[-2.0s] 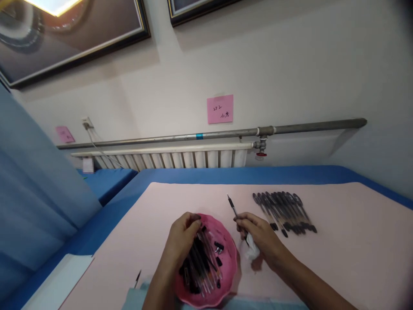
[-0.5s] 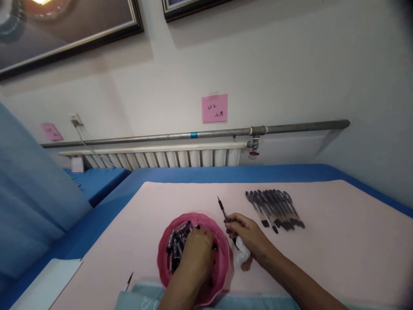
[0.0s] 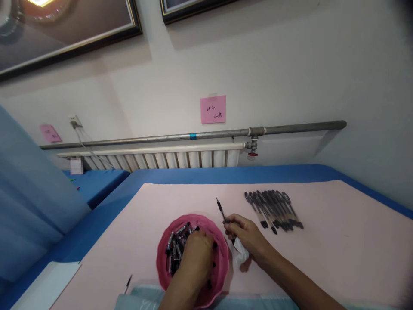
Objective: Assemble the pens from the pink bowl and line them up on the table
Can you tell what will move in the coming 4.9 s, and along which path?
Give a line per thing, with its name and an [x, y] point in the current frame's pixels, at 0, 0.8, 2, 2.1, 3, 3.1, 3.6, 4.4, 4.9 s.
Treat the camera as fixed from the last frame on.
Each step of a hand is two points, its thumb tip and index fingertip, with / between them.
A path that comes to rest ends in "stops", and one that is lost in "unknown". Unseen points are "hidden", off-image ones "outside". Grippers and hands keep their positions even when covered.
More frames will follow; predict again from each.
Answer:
clear pen with black grip: [226, 223] [216, 233] [209, 244] [209, 244] [209, 237] stops
crumpled white tissue: [241, 253] [238, 276] [239, 286] [240, 286] [234, 285] [233, 285] stops
small silver pen tip: hidden [191, 216] [189, 226] [189, 226] [190, 217] [190, 218] [190, 221] [191, 220] [192, 218]
right hand: [226, 225]/[225, 226] [217, 236]/[208, 232] [212, 245]/[206, 250] [212, 245]/[209, 254] [211, 240]/[205, 244] [211, 240]/[205, 245] stops

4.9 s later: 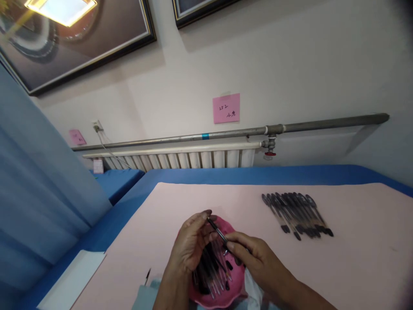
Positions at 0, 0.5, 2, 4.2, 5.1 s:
clear pen with black grip: [225, 240] [227, 240] [232, 229] [276, 214] [279, 217]
crumpled white tissue: [252, 291] [255, 293] [257, 274] [285, 241] outside
small silver pen tip: [208, 218] [210, 217] [216, 207] hidden hidden
left hand: [210, 214]/[210, 217] [210, 214]/[211, 218] [199, 259]/[209, 245] [207, 229]/[208, 231] [207, 252]/[206, 256]
right hand: [227, 242]/[222, 248] [227, 242]/[220, 247] [233, 231]/[227, 231] [277, 213]/[280, 221] [231, 266]/[221, 264]

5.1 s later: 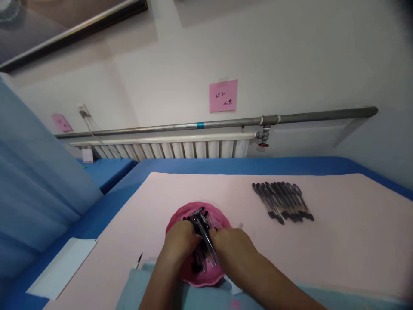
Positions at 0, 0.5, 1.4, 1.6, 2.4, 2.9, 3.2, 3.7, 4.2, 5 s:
crumpled white tissue: [234, 287] [239, 270] [250, 236] [253, 239] [248, 236] [243, 245] [242, 274] [240, 276] [241, 283] [250, 250]
clear pen barrel: hidden hidden [216, 223] [217, 222] [215, 226] [194, 227] [194, 225] [194, 225] [197, 223] [239, 209]
black ink refill: hidden hidden [243, 189] [244, 189] [236, 199] [195, 215] [195, 214] [195, 216] [197, 215] [241, 204]
left hand: [198, 237]/[197, 241] [195, 220]/[195, 222] [218, 224]/[222, 220] [219, 225]/[223, 220] [221, 223]/[223, 222] [202, 208]/[202, 205] [200, 206]/[200, 206] [200, 207]/[201, 206] [201, 206]/[200, 207] [219, 228]/[226, 227]

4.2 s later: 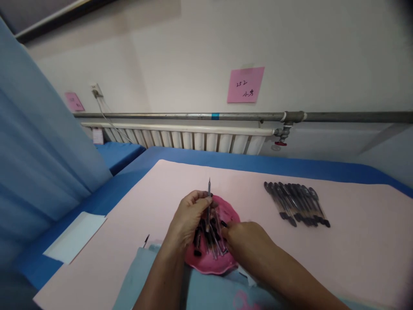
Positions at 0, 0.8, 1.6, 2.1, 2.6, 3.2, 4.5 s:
crumpled white tissue: [248, 276] [265, 247] [330, 297] [316, 300] [318, 307] [310, 304] hidden
clear pen barrel: [209, 214] [255, 205] [307, 236] [303, 241] [301, 245] [300, 242] [293, 237]
black ink refill: [209, 205] [258, 200] [317, 235] [313, 239] [312, 243] [310, 241] [306, 236]
small black end plug: hidden [232, 222] [248, 234] [262, 245] [260, 248] [260, 243] [263, 241]
left hand: [214, 197]/[212, 198] [230, 221]/[237, 222] [245, 237]/[246, 236] [263, 252]/[264, 250] [260, 254]/[266, 254] [266, 250]/[260, 242] [264, 230]/[268, 250]
right hand: [234, 239]/[227, 244] [247, 208]/[247, 217] [298, 230]/[288, 230] [293, 236]/[282, 234] [290, 243]/[282, 240] [286, 235]/[279, 242] unknown

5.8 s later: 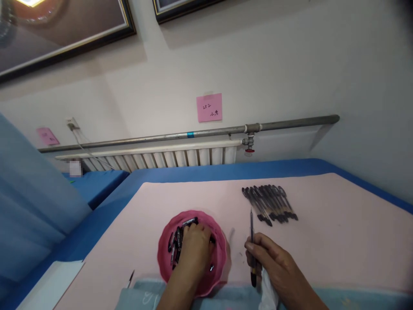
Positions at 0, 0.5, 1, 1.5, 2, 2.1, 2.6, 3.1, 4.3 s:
crumpled white tissue: [268, 292] [263, 297] hidden hidden hidden hidden [265, 302] [266, 303] [276, 307]
clear pen barrel: [252, 246] [247, 253] [234, 264] [236, 263] [239, 261] [239, 261] [240, 262] [242, 264] [249, 250]
black ink refill: [252, 238] [245, 244] [231, 258] [232, 256] [235, 255] [236, 255] [236, 256] [239, 257] [246, 243]
small black end plug: [254, 280] [253, 289] hidden hidden hidden hidden hidden hidden hidden
black rubber pen grip: [213, 239] [211, 228] [210, 223] [218, 229] [223, 233] [224, 234] [225, 238] [231, 241] [238, 226]
left hand: [211, 241]/[215, 237] [212, 232]/[217, 232] [212, 221]/[208, 219] [218, 227]/[215, 226] [225, 234]/[223, 232] [227, 236]/[225, 235] [224, 227]/[226, 228] [235, 235]/[231, 243] [213, 241]/[217, 241]
right hand: [244, 241]/[253, 257] [239, 250]/[247, 265] [232, 269]/[236, 286] [232, 266]/[238, 282] [234, 264]/[241, 279] [235, 263]/[240, 277] [234, 261]/[239, 274] [235, 261]/[245, 278] [242, 244]/[250, 263]

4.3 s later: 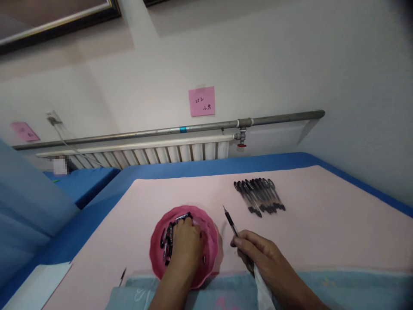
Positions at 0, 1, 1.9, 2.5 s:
crumpled white tissue: [263, 292] [254, 296] hidden hidden
clear pen barrel: [239, 241] [229, 256] stops
black ink refill: [236, 234] [225, 252] stops
black rubber pen grip: [229, 219] [216, 240] stops
left hand: [206, 234]/[209, 234] [207, 227]/[208, 225] [206, 225]/[207, 216] [211, 221]/[209, 229]
right hand: [233, 236]/[240, 253] [225, 258]/[234, 272] [223, 257]/[229, 272] [224, 257]/[230, 271]

